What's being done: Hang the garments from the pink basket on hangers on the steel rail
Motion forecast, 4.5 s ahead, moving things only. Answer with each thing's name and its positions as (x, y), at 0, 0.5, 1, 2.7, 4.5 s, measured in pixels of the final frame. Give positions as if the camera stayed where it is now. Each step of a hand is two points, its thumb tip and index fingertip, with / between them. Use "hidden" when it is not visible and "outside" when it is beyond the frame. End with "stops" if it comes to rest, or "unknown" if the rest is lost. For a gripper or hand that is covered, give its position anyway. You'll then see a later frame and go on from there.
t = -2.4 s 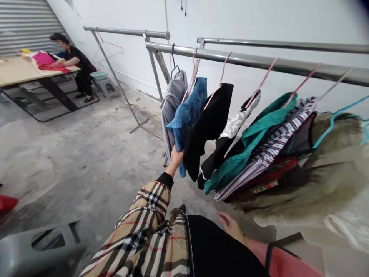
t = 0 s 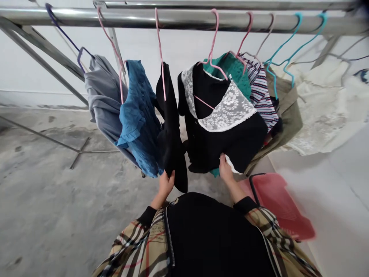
plain black top: (171, 131) (167, 119) (174, 116) stops
black top with white lace collar: (222, 123) (221, 126) (210, 117) stops
green patterned shirt: (234, 73) (234, 73) (240, 112) (240, 107) (240, 107)
left hand: (174, 171)/(173, 170) (171, 162)/(166, 153) (120, 136)/(85, 130) (225, 164)/(223, 144) unknown
right hand: (222, 154)/(216, 155) (234, 160)/(240, 154) (232, 154)/(232, 154) unknown

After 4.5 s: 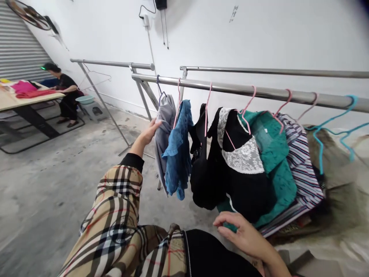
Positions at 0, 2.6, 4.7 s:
light grey garment: hidden (200, 218) (208, 234)
blue ruffled top: (179, 150) (174, 147) (191, 214)
plain black top: (202, 162) (202, 162) (192, 149)
right hand: (218, 229)/(215, 229) (197, 211)/(196, 214) (208, 226)/(208, 212)

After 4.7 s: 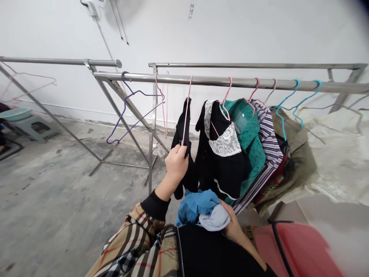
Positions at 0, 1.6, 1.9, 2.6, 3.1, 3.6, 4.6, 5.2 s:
light grey garment: (216, 219) (220, 225) (223, 226) (226, 222) (228, 194) (224, 183) (238, 200) (239, 206)
blue ruffled top: (196, 208) (201, 213) (204, 213) (207, 208) (207, 186) (203, 187) (214, 192) (214, 199)
plain black top: (183, 146) (192, 201) (198, 198) (194, 201) (194, 205) (191, 205) (195, 206) (195, 209)
black top with white lace collar: (222, 150) (222, 150) (222, 150) (215, 148) (220, 142) (218, 147) (208, 155) (204, 158)
left hand: (185, 153)/(188, 152) (217, 158)/(211, 139) (232, 153)/(220, 132) (225, 151)/(217, 142) (233, 148)/(224, 141) (222, 168)/(222, 146) (201, 168)/(207, 167) (192, 166)/(197, 162)
right hand: (215, 212)/(211, 200) (219, 216)/(214, 212) (222, 216)/(215, 214) (226, 215)/(223, 203) (225, 183)/(222, 168) (220, 174)/(219, 163) (234, 187)/(232, 178) (233, 189)/(230, 183)

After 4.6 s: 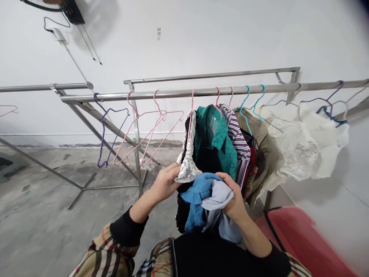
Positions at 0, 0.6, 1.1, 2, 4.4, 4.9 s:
light grey garment: (219, 199) (221, 204) (214, 210) (228, 211) hidden hidden
blue ruffled top: (197, 196) (199, 203) (193, 206) (207, 204) (306, 251) (321, 229)
plain black top: (182, 215) (183, 218) (180, 221) (192, 213) hidden hidden
black top with white lace collar: (188, 162) (186, 165) (193, 155) (195, 175) (326, 229) (326, 229)
green patterned shirt: (214, 145) (214, 145) (214, 145) (214, 145) (214, 145) (245, 149)
left hand: (183, 176)/(188, 173) (175, 175)/(179, 170) (186, 162)/(191, 153) (195, 168)/(200, 164) (276, 189)/(274, 183) (231, 134)/(216, 128)
right hand: (214, 187)/(212, 179) (214, 189)/(211, 184) (205, 194)/(204, 176) (221, 195)/(218, 179) (303, 231)/(295, 227) (283, 202)/(268, 195)

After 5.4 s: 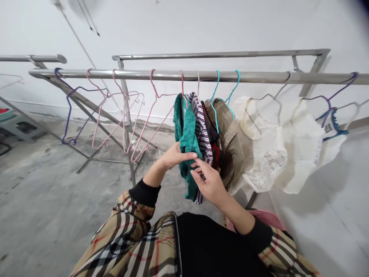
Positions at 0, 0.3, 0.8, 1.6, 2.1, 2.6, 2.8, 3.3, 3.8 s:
green patterned shirt: (187, 146) (182, 153) (178, 149) (187, 192) (207, 200) (214, 198) (212, 197) (205, 195) (213, 180)
purple and white striped shirt: (202, 138) (202, 138) (202, 138) (202, 138) (197, 140) (195, 143) (192, 144) (192, 158) (210, 196)
left hand: (198, 155)/(193, 153) (186, 156)/(183, 154) (168, 154)/(171, 153) (202, 148)/(201, 135) (216, 128)/(201, 109) (213, 148)/(206, 142) (200, 149)/(194, 151) (187, 167)/(197, 165) (211, 193)/(222, 198)
right hand: (193, 172)/(190, 158) (189, 165)/(185, 158) (181, 164)/(177, 155) (193, 185)/(189, 184) (217, 200)/(209, 197) (224, 192)/(220, 191) (221, 189)/(218, 187) (217, 187)/(212, 182) (206, 207)/(208, 179)

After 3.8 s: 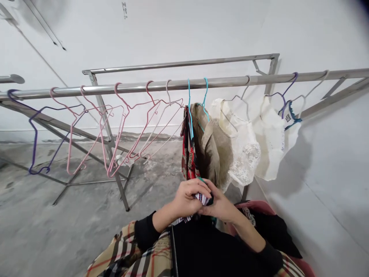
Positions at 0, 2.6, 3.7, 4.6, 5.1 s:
purple and white striped shirt: (201, 200) (222, 221) (225, 207) (235, 226) (289, 245)
red and black patterned garment: (188, 150) (237, 208) (239, 193) (288, 216) outside
khaki garment: (205, 145) (207, 155) (203, 158) (245, 208) (299, 219)
left hand: (200, 198)/(210, 200) (220, 148)/(206, 130) (209, 173)/(207, 174) (239, 210)/(239, 214) (236, 195)/(241, 190)
right hand: (197, 213)/(196, 183) (221, 218)/(225, 220) (228, 196)/(230, 196) (233, 222)/(232, 197) unknown

